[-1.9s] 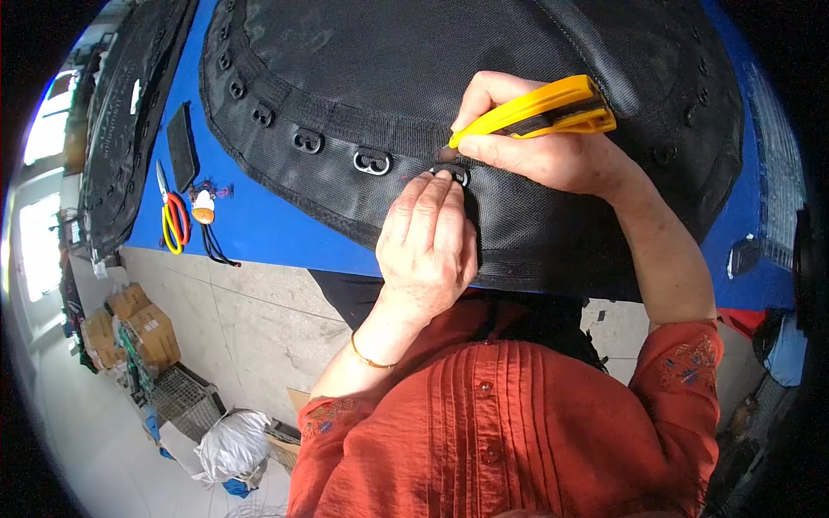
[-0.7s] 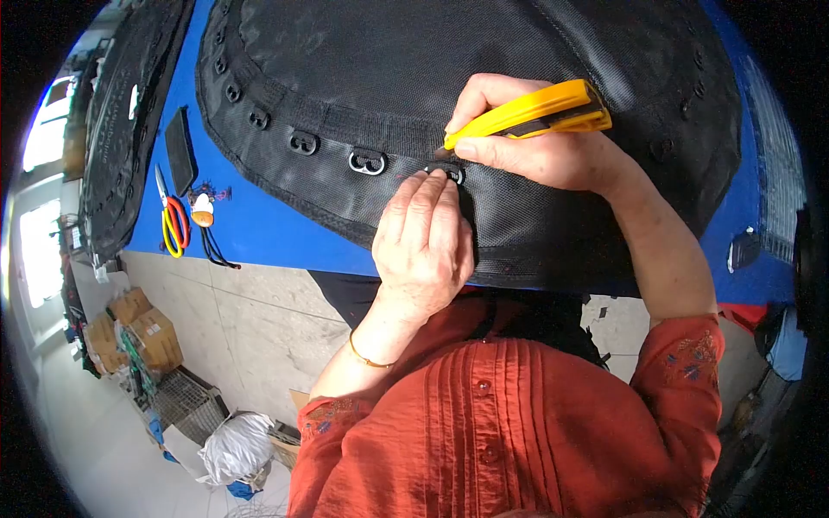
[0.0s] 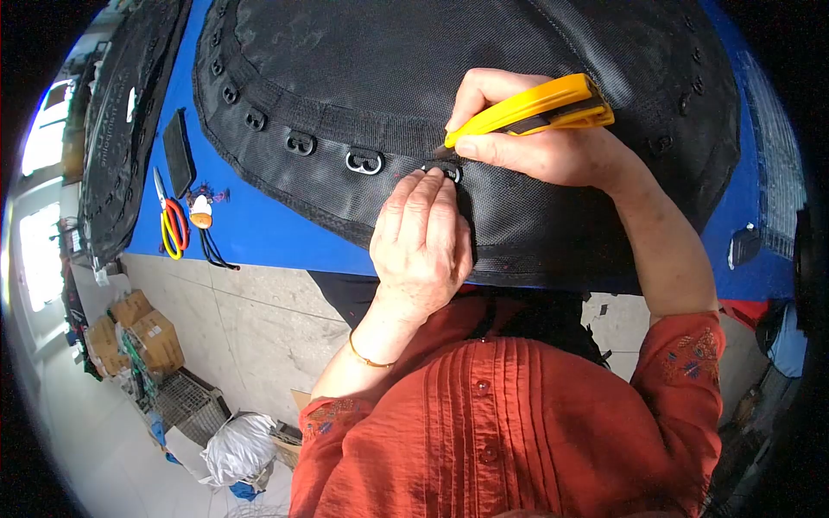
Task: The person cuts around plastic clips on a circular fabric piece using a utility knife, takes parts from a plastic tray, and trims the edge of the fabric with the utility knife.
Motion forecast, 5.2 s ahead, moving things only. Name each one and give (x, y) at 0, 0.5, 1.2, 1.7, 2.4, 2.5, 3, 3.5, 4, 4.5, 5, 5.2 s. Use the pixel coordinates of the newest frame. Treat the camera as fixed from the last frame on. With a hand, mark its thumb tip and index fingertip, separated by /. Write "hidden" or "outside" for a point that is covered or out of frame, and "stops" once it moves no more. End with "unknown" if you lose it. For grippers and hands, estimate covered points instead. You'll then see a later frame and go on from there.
yellow utility knife: (528, 109) (530, 105) (536, 100) (520, 111) (522, 110) (525, 107) (550, 62) (507, 176) (611, 50) (526, 91) (521, 83) (519, 79)
black plastic clip: (442, 172) (442, 171) (443, 170) (443, 173) (442, 172) (441, 172) (439, 173) (444, 173) (449, 173) (437, 176) (457, 186) (450, 183)
right hand: (466, 150)/(468, 136) (468, 146)/(475, 131) (470, 135)/(477, 121) (455, 148)/(459, 132) (458, 148)/(467, 136) (461, 146)/(470, 134) (500, 58)/(482, 51) (447, 162)/(461, 138) (540, 35)/(547, 30) (484, 100)/(489, 88) (483, 88)/(495, 84) (482, 82)/(491, 83)

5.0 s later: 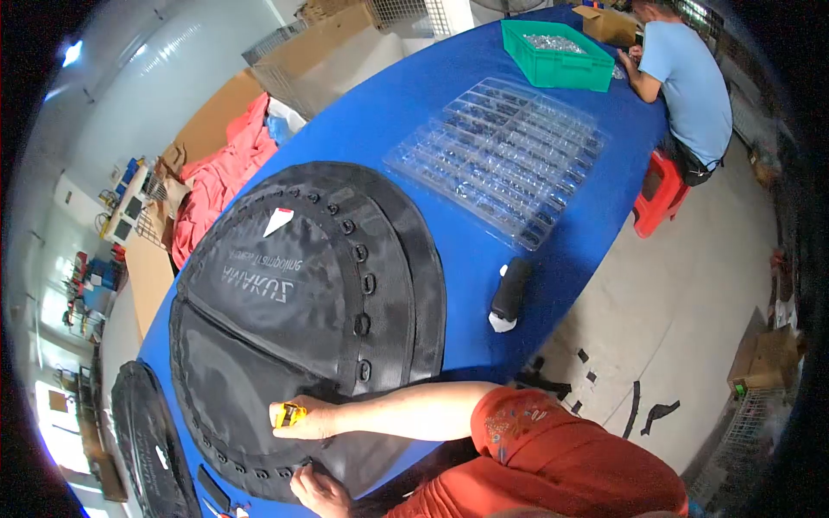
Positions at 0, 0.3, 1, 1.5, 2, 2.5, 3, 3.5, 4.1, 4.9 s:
yellow utility knife: (289, 416) (289, 413) (290, 407) (294, 399) (292, 430) (293, 437) (293, 434) (294, 432) (296, 429) (298, 423)
right hand: (276, 433)/(281, 426) (274, 431)/(282, 424) (274, 428)/(282, 423) (276, 428)/(281, 423) (289, 447)/(284, 441) (292, 456)/(288, 451) (292, 454)/(289, 450) (294, 454)/(290, 449) (297, 454)/(294, 447) (297, 449)/(295, 444)

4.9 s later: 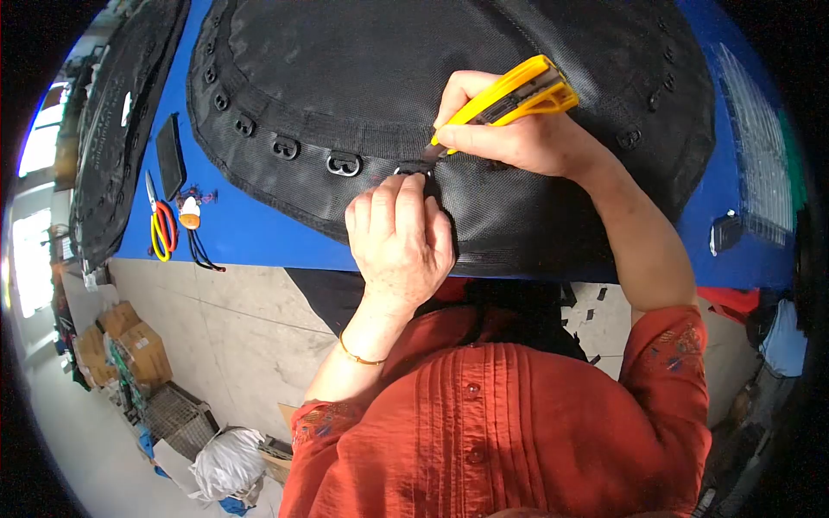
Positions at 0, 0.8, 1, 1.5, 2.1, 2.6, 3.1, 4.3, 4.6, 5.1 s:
yellow utility knife: (505, 102) (487, 112) (490, 113) (485, 112) (479, 116) (483, 120) (487, 120) (497, 110) (496, 105) (504, 92)
right hand: (447, 140)/(447, 130) (430, 150)/(421, 138) (431, 152)/(436, 139) (424, 148)/(426, 138) (421, 154)/(412, 142) (427, 155)/(422, 139) (430, 150)/(438, 141) (440, 144)/(446, 134) (441, 141)/(446, 132) (450, 133)/(453, 131)

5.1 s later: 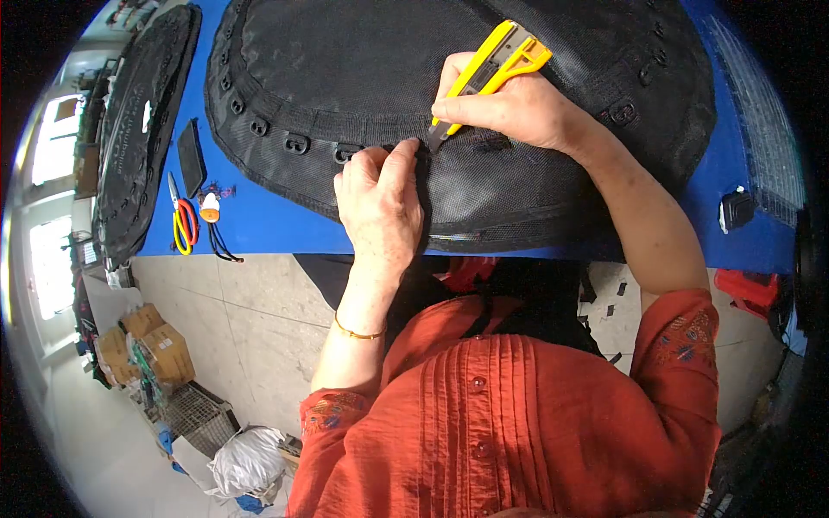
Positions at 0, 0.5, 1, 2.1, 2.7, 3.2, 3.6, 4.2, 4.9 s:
yellow utility knife: (487, 75) (484, 95) (464, 104) (464, 113) (473, 108) (486, 71) (483, 58) (478, 56) (465, 78)
black plastic clip: (419, 161) (418, 162) (416, 160) (415, 161) (414, 160) (416, 162) (420, 166) (417, 178) (414, 188)
left hand: (408, 165)/(411, 144) (406, 181)/(413, 155) (415, 186)/(414, 161) (415, 184)/(411, 161) (411, 186)/(414, 161) (413, 182)/(412, 165) (425, 181)/(417, 170) (425, 193)/(412, 187) (425, 199)/(398, 180)
right hand: (440, 117)/(444, 116) (426, 129)/(434, 120) (418, 138)/(417, 127) (421, 140)/(428, 126) (426, 139)/(438, 126) (440, 105)/(438, 94) (439, 84)/(444, 87) (436, 63)/(452, 77) (445, 142)/(463, 147)

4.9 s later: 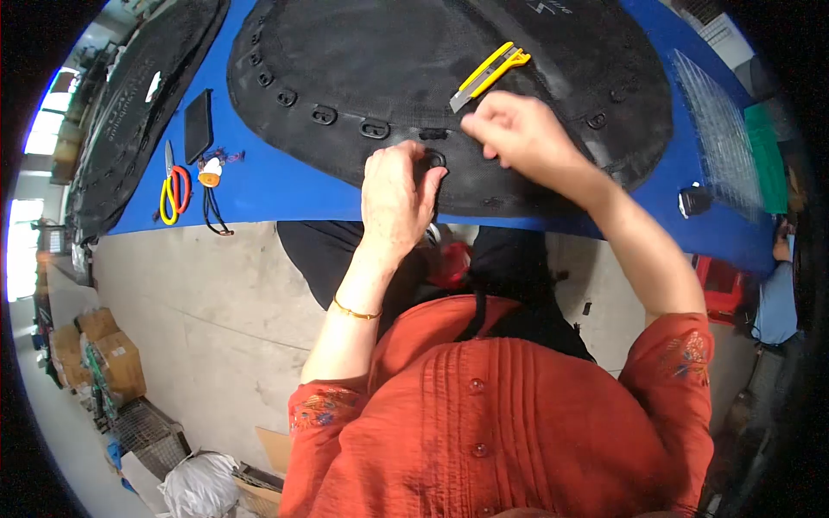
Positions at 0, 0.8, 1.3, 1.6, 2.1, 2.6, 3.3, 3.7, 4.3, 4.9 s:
black plastic clip: (433, 161) (438, 156) (438, 192) (433, 212) (434, 224) (432, 230) (428, 237) stops
left hand: (439, 173)/(422, 149) (428, 171)/(421, 148) (437, 198)/(435, 179) (431, 218)/(423, 194) (431, 227)/(423, 204) (427, 247)/(418, 220) (417, 247)/(414, 240) (418, 247)/(415, 244) (420, 249)/(415, 239) (433, 252)/(425, 237)
right hand: (467, 121)/(477, 130) (452, 162)/(451, 165) (454, 205)/(455, 194) (453, 219)/(451, 206) (450, 234)/(448, 216) (457, 227)/(447, 216) (449, 232)/(430, 220) (449, 233)/(429, 226) (448, 230)/(436, 221) (453, 235)/(448, 224)

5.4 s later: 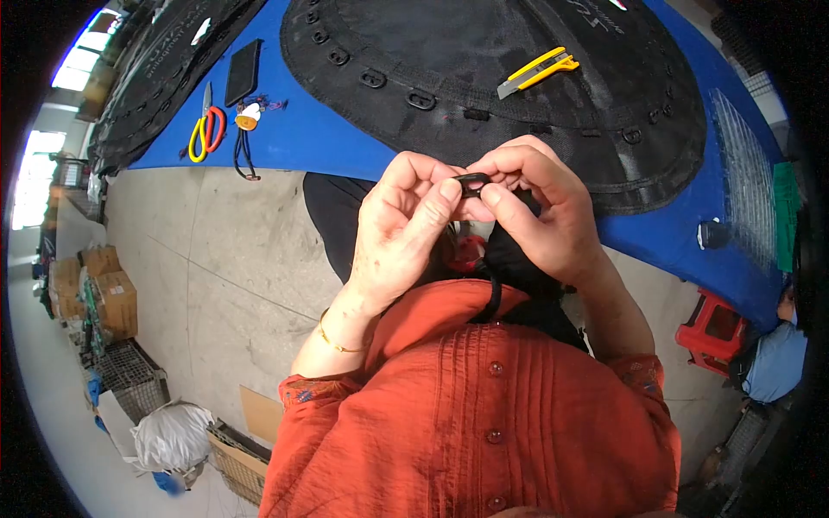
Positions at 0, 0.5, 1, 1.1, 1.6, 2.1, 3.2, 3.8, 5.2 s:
black plastic clip: (471, 183) (460, 188) hidden hidden hidden (613, 166) (790, 245) hidden hidden
left hand: (453, 185)/(457, 180) (464, 198)/(463, 185) (474, 200)/(467, 201) (476, 201)/(469, 199) (502, 212)/(497, 197) (591, 168)/(588, 168) (667, 259)/(676, 236) (627, 265)/(642, 236) (652, 271)/(677, 238)
right hand: (492, 188)/(485, 177) (480, 185)/(475, 183) (485, 226)/(497, 211) (493, 232)/(508, 213) (546, 237)/(547, 217) (623, 229)/(631, 209) (788, 250)/(790, 248) unknown

